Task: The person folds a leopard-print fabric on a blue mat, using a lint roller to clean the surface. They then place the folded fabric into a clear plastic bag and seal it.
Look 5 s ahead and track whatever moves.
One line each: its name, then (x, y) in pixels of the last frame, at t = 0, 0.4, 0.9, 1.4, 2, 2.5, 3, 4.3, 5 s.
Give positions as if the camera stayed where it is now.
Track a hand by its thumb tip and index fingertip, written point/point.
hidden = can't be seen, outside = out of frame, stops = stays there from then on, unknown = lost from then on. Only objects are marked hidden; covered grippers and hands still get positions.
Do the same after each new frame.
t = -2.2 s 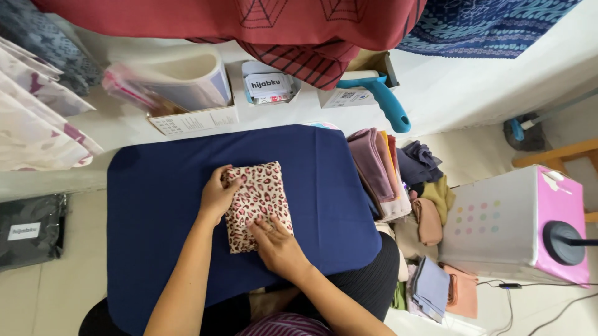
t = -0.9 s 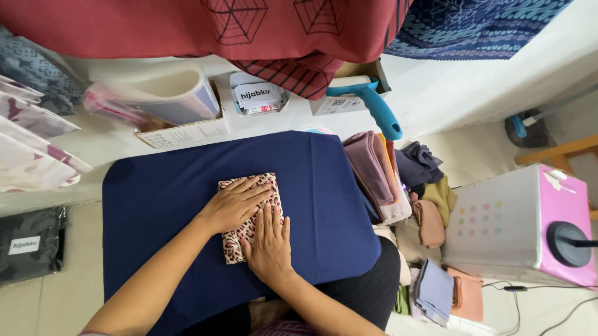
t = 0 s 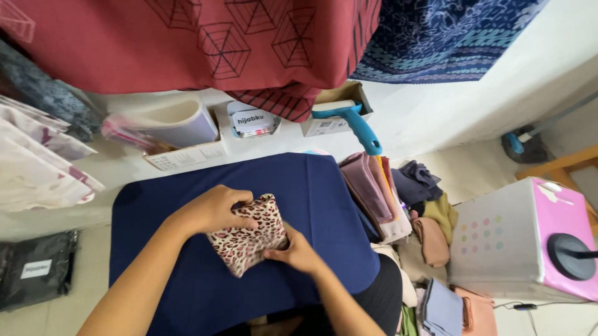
leopard-print fabric: (249, 234) (254, 222) (249, 225) (253, 227) (253, 227) (247, 233) (250, 230) (253, 228) (257, 228)
blue-handled lint roller: (351, 119) (351, 119) (351, 119) (351, 119) (339, 108) (271, 227) (289, 228) (266, 236) (323, 177)
left hand: (253, 227)/(243, 213) (227, 227)/(214, 224) (250, 235)/(250, 219) (259, 246)/(247, 215) (254, 243)/(237, 214) (216, 225)/(215, 210) (237, 231)/(227, 209) (238, 232)/(231, 210) (236, 231)/(224, 206)
right hand: (260, 258)/(264, 225) (279, 200)/(278, 197) (259, 225)/(255, 202) (291, 211)/(288, 209) (340, 118)/(352, 105) (297, 234)/(284, 214) (291, 216)/(311, 227) (267, 225)/(289, 232) (330, 173)/(331, 195)

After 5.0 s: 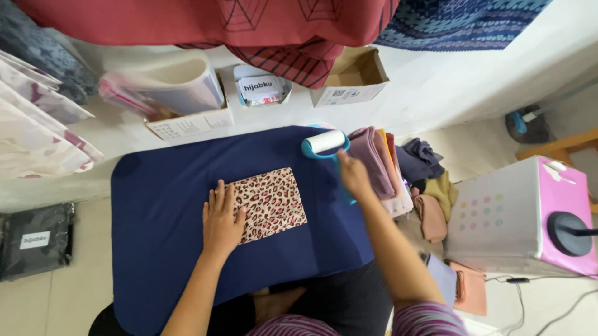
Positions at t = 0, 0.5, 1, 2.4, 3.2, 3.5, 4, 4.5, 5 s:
leopard-print fabric: (264, 205) (265, 207) (256, 183) (263, 211) (260, 211) (264, 209) (264, 207) (265, 212) (264, 217)
blue-handled lint roller: (333, 155) (330, 156) (330, 156) (267, 193) (316, 210) (326, 195) stops
navy blue cloth mat: (241, 219) (241, 219) (241, 219) (241, 219) (241, 219) (241, 219) (241, 219) (246, 219) (252, 224)
left hand: (243, 208)/(231, 183) (231, 200)/(225, 189) (222, 192)/(221, 179) (236, 215)/(232, 192) (239, 215)/(234, 193) (239, 215)/(235, 191) (240, 213)/(232, 190) (241, 218)/(232, 194) (137, 179)/(124, 173)
right hand: (339, 152)/(339, 174) (287, 185)/(283, 160) (292, 176)/(286, 164) (272, 201)/(276, 186) (323, 209)/(333, 210) (337, 179)/(335, 195) (339, 132)/(338, 133) (336, 122)/(338, 124) (338, 124)/(344, 127)

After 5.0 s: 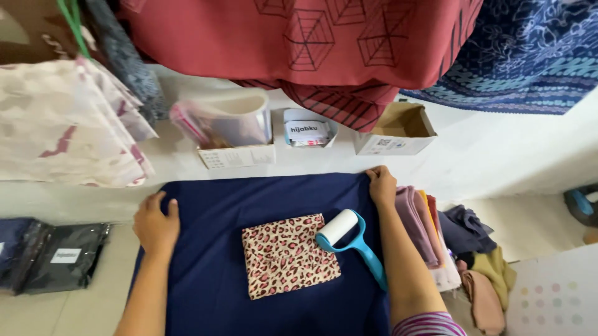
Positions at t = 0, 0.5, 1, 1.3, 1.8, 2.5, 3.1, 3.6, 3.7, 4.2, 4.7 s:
left hand: (174, 202)/(165, 195) (157, 195)/(153, 196) (147, 196)/(144, 197) (151, 195)/(149, 196) (138, 193)/(138, 195) (142, 203)/(140, 201) (161, 196)/(159, 197) (156, 198)/(154, 200) (156, 198)/(154, 200) (128, 193)/(127, 197) (144, 205)/(142, 207)
right hand: (366, 170)/(372, 174) (379, 182)/(383, 185) (376, 173)/(376, 174) (371, 177)/(374, 180) (373, 173)/(374, 175) (370, 172)/(373, 178) (378, 178)/(378, 183) (371, 170)/(376, 176) (371, 171)/(376, 176) (363, 166)/(367, 169) (373, 181)/(372, 195)

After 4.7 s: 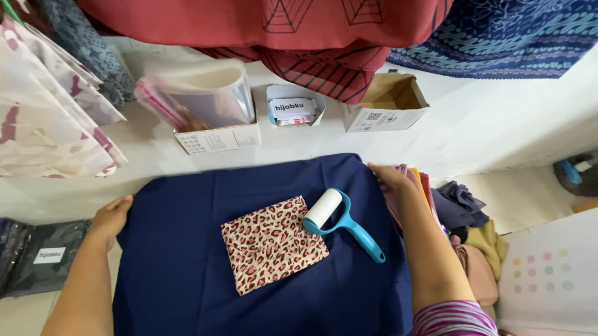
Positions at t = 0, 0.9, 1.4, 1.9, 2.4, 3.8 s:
navy blue cloth mat: (262, 249) (262, 250) (268, 254) (271, 261) (268, 254) (269, 259)
left hand: (130, 199)/(129, 202) (101, 226)/(93, 230) outside outside outside outside/(136, 322)
right hand: (369, 163)/(369, 178) (417, 183)/(402, 177) (418, 315)/(415, 307) (437, 309)/(443, 309) (442, 286)/(426, 269) (414, 272)/(409, 282)

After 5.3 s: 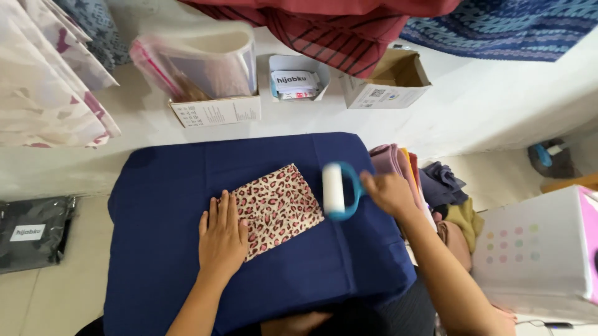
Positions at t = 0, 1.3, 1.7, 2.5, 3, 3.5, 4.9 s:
leopard-print fabric: (271, 212) (281, 249) (286, 249) (279, 229) (288, 241) (325, 196) (265, 223)
blue-handled lint roller: (349, 190) (338, 159) (338, 159) (338, 159) (338, 159) (338, 159) (333, 151)
left hand: (243, 220)/(231, 194) (278, 318)/(278, 298) (277, 279)/(269, 264) (239, 209)/(222, 196) (251, 219)/(246, 202) (312, 241)/(302, 218) (246, 231)/(231, 205)
right hand: (360, 174)/(374, 192) (334, 277)/(328, 268) (312, 258)/(314, 241) (284, 191)/(290, 171) (293, 200)/(289, 188) (340, 153)/(342, 95) (337, 166)/(344, 155)

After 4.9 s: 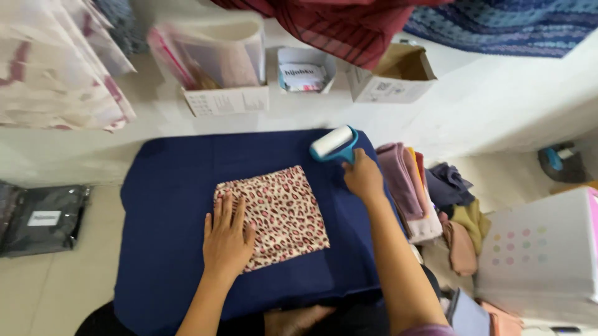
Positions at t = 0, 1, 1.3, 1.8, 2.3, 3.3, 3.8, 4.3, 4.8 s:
leopard-print fabric: (271, 218) (271, 220) (271, 220) (272, 221) (269, 225) (246, 229) (245, 230) (273, 210) (270, 219)
blue-handled lint roller: (341, 152) (286, 242) (346, 228) (347, 182) stops
left hand: (252, 225)/(240, 199) (243, 224)/(240, 196) (245, 225)/(241, 197) (255, 227)/(239, 196) (235, 178)/(260, 202) (246, 192)/(242, 172) (256, 205)/(243, 190) (247, 202)/(222, 184) (241, 217)/(227, 188)
right hand: (344, 167)/(351, 157) (293, 226)/(311, 238) (355, 214)/(370, 233) (347, 198)/(362, 189) (302, 247)/(310, 244) (231, 279)/(243, 238) (255, 257)/(273, 238) (307, 202)/(313, 187) (306, 210)/(306, 190)

